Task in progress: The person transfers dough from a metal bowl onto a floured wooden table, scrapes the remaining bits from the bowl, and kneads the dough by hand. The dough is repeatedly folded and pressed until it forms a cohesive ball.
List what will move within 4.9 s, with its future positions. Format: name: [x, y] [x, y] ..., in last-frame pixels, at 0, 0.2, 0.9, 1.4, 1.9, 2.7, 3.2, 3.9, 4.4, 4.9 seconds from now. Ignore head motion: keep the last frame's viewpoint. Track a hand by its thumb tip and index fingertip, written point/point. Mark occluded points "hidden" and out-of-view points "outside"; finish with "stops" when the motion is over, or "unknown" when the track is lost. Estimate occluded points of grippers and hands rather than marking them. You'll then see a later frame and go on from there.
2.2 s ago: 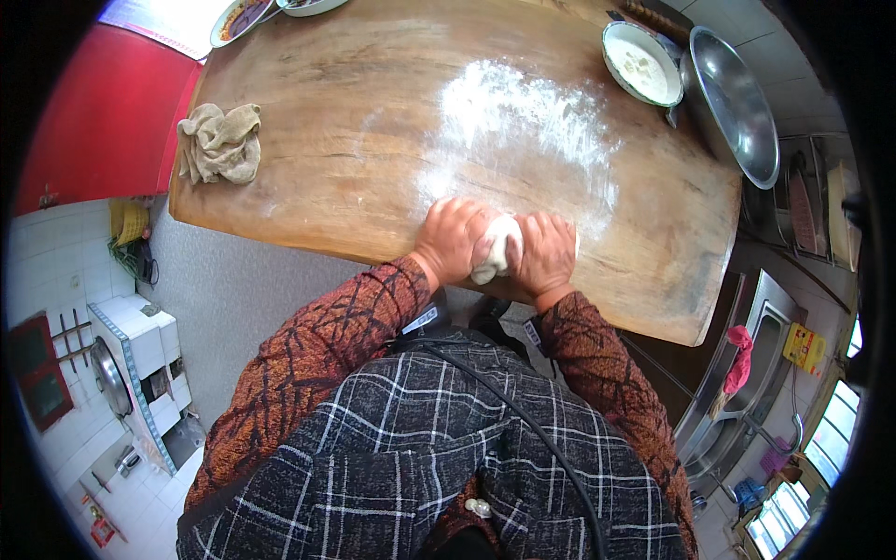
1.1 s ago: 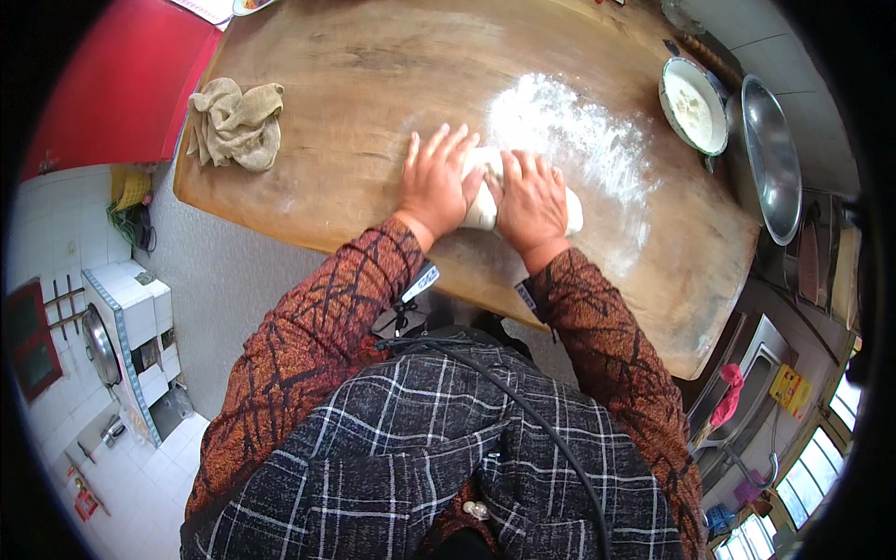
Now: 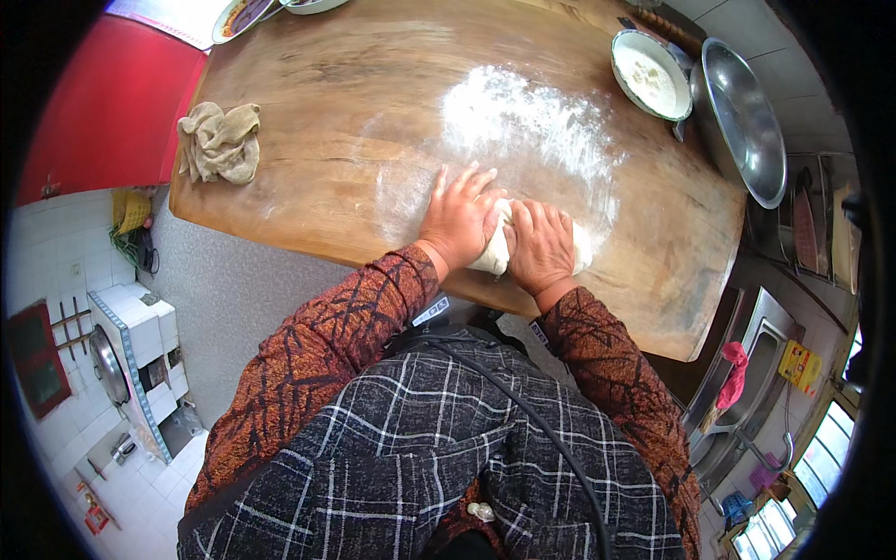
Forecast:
white dough: [507, 238] [508, 222] [497, 290] [497, 238] [442, 237] [437, 170] [498, 248] [511, 205] [507, 248] [511, 214]
left hand: [495, 213]/[499, 193] [496, 191]/[499, 179] [489, 287]/[495, 254] [485, 209]/[475, 208] [429, 265]/[423, 222] [416, 149]/[416, 129] [497, 229]/[500, 197] [506, 168]/[505, 150] [472, 237]/[474, 210] [480, 173]/[476, 171]
right hand: [506, 227]/[513, 209] [510, 199]/[520, 199] [485, 300]/[506, 256] [495, 219]/[510, 211] [439, 268]/[437, 223] [431, 148]/[442, 145] [510, 242]/[514, 216] [525, 173]/[529, 181] [468, 242]/[478, 205] [490, 176]/[501, 180]

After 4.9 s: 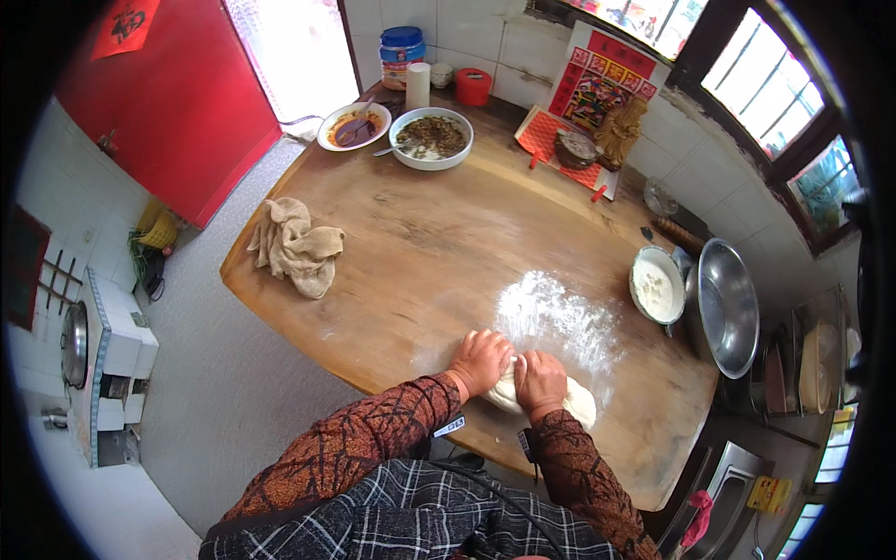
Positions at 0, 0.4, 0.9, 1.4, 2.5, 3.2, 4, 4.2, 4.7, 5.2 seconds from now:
white dough: [526, 392] [525, 383] [514, 414] [524, 387] [530, 400] [527, 406] [534, 380] [535, 379] [518, 443] [524, 417]
left hand: [510, 355]/[506, 353] [512, 339]/[504, 340] [505, 405]/[510, 395] [526, 353]/[515, 356] [532, 378]/[528, 372] [517, 373]/[508, 368] [520, 349]/[514, 347] [523, 339]/[518, 335] [498, 452]/[510, 430] [522, 404]/[514, 395]
right hand: [518, 359]/[524, 363] [519, 346]/[526, 353] [523, 419]/[528, 405] [551, 357]/[553, 364] [558, 397]/[562, 396] [552, 405]/[548, 395] [530, 353]/[535, 358] [535, 347]/[548, 348] [517, 454]/[532, 429] [535, 407]/[544, 407]

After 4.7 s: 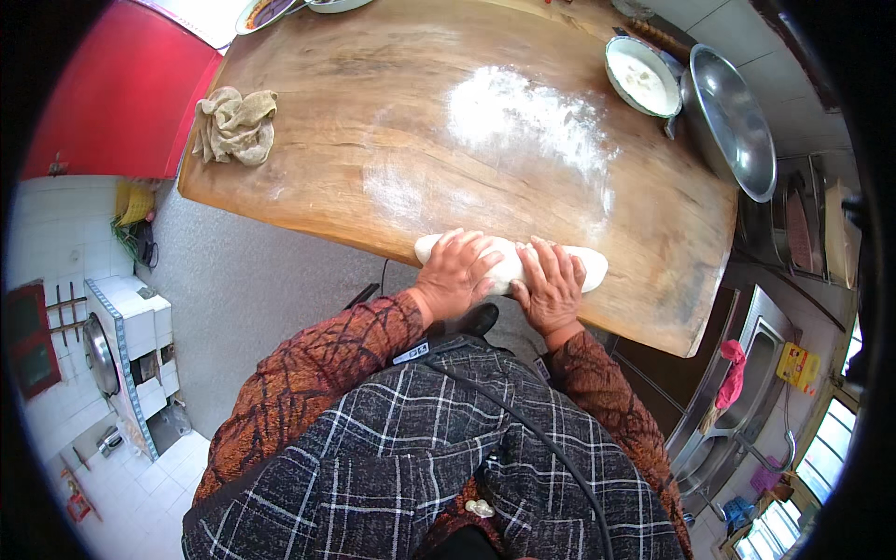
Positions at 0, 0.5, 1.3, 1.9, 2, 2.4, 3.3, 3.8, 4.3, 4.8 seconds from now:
white dough: [510, 265] [513, 235] [452, 197] [449, 141] [451, 128] [487, 197] [516, 193] [504, 236] [506, 202] [506, 215]
left hand: [490, 281]/[499, 251] [505, 217]/[496, 209] [433, 224]/[431, 183] [433, 117]/[429, 96] [429, 100]/[426, 83] [469, 184]/[470, 156] [497, 156]/[497, 134] [467, 241]/[466, 202] [470, 172]/[478, 153] [497, 187]/[494, 186]
right hand: [510, 279]/[522, 243] [524, 222]/[536, 222] [461, 240]/[457, 197] [456, 136]/[465, 109] [459, 109]/[472, 103] [507, 187]/[518, 186] [555, 168]/[558, 175] [473, 225]/[484, 202] [490, 158]/[501, 171] [508, 182]/[517, 183]

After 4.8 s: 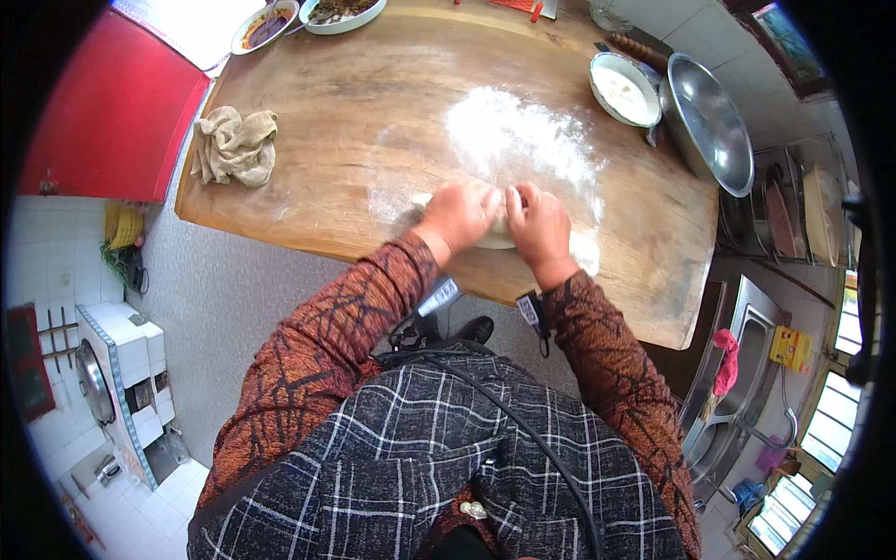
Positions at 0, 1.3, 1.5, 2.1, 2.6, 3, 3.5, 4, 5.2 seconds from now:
white dough: [505, 228] [503, 239] [502, 264] [507, 227] [506, 214] [506, 213] [514, 211] [513, 207] [515, 226]
left hand: [496, 202]/[492, 201] [499, 197]/[485, 205] [480, 256]/[479, 232] [490, 185]/[481, 189] [439, 180]/[428, 169] [467, 204]/[453, 200] [508, 206]/[508, 184] [514, 184]/[507, 183] [521, 211]/[515, 203]
right hand: [506, 196]/[513, 197] [535, 212]/[542, 213] [542, 267]/[549, 250] [564, 204]/[566, 207] [586, 217]/[598, 217] [550, 222]/[569, 225] [528, 212]/[531, 186] [524, 193]/[526, 186] [523, 212]/[529, 210]

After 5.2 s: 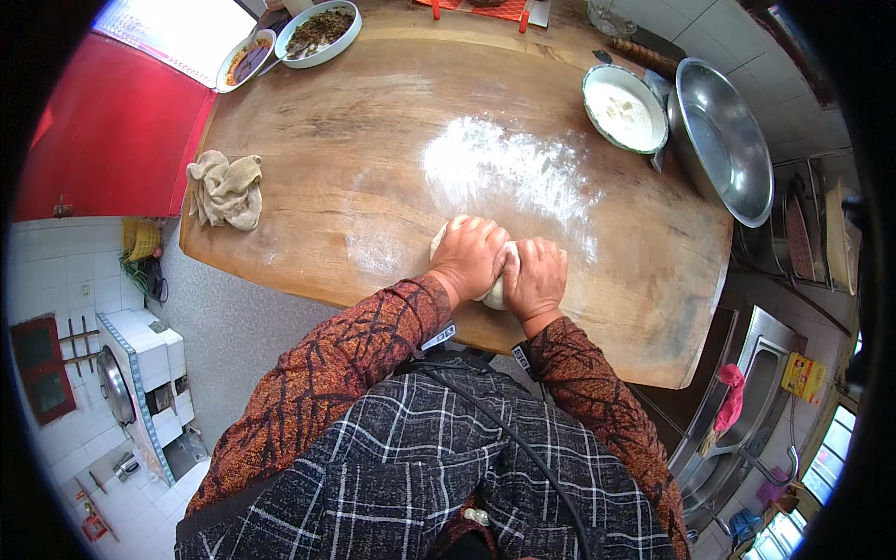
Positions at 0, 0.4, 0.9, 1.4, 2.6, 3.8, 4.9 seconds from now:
white dough: [498, 269] [505, 247] [490, 266] [494, 264] [491, 287] [492, 256] [488, 253]
left hand: [505, 252]/[500, 242] [518, 208]/[509, 212] [477, 241]/[477, 229] [482, 236]/[482, 221] [486, 276]/[488, 259] [469, 226]/[467, 227] [464, 223]/[462, 223]
right hand: [506, 254]/[515, 250] [524, 207]/[526, 218] [492, 258]/[501, 245] [485, 240]/[492, 230] [493, 284]/[502, 266] [555, 262]/[574, 243] [586, 309]/[615, 289]

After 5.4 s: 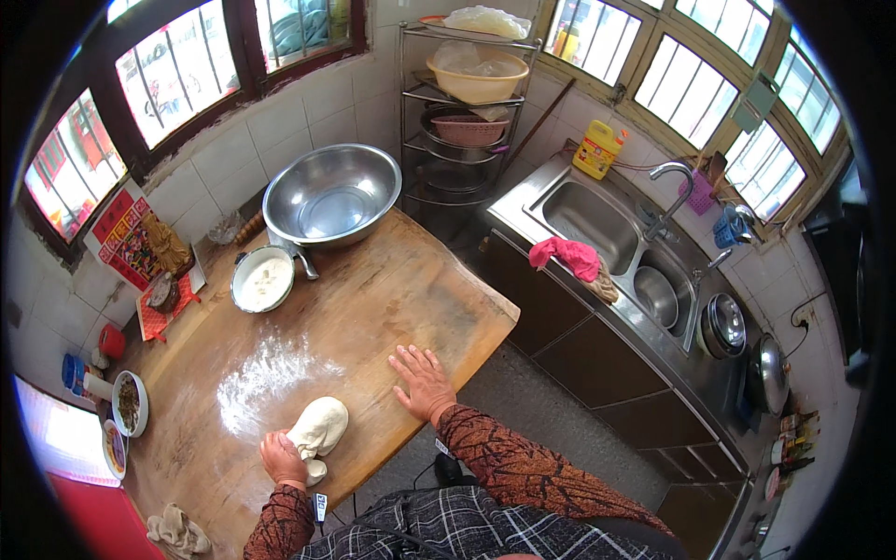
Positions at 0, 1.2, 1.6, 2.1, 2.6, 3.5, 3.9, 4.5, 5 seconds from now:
white dough: [314, 433] [305, 419] [299, 411] [319, 436] [327, 435] [243, 494] [246, 433] [290, 402] [264, 386]
left hand: [282, 435]/[286, 436] [304, 414]/[291, 408] [292, 393]/[275, 377] [323, 443]/[310, 424] [330, 444]/[334, 412] [242, 504]/[224, 498] [245, 438]/[225, 432] [284, 425]/[285, 397] [256, 401]/[260, 387]

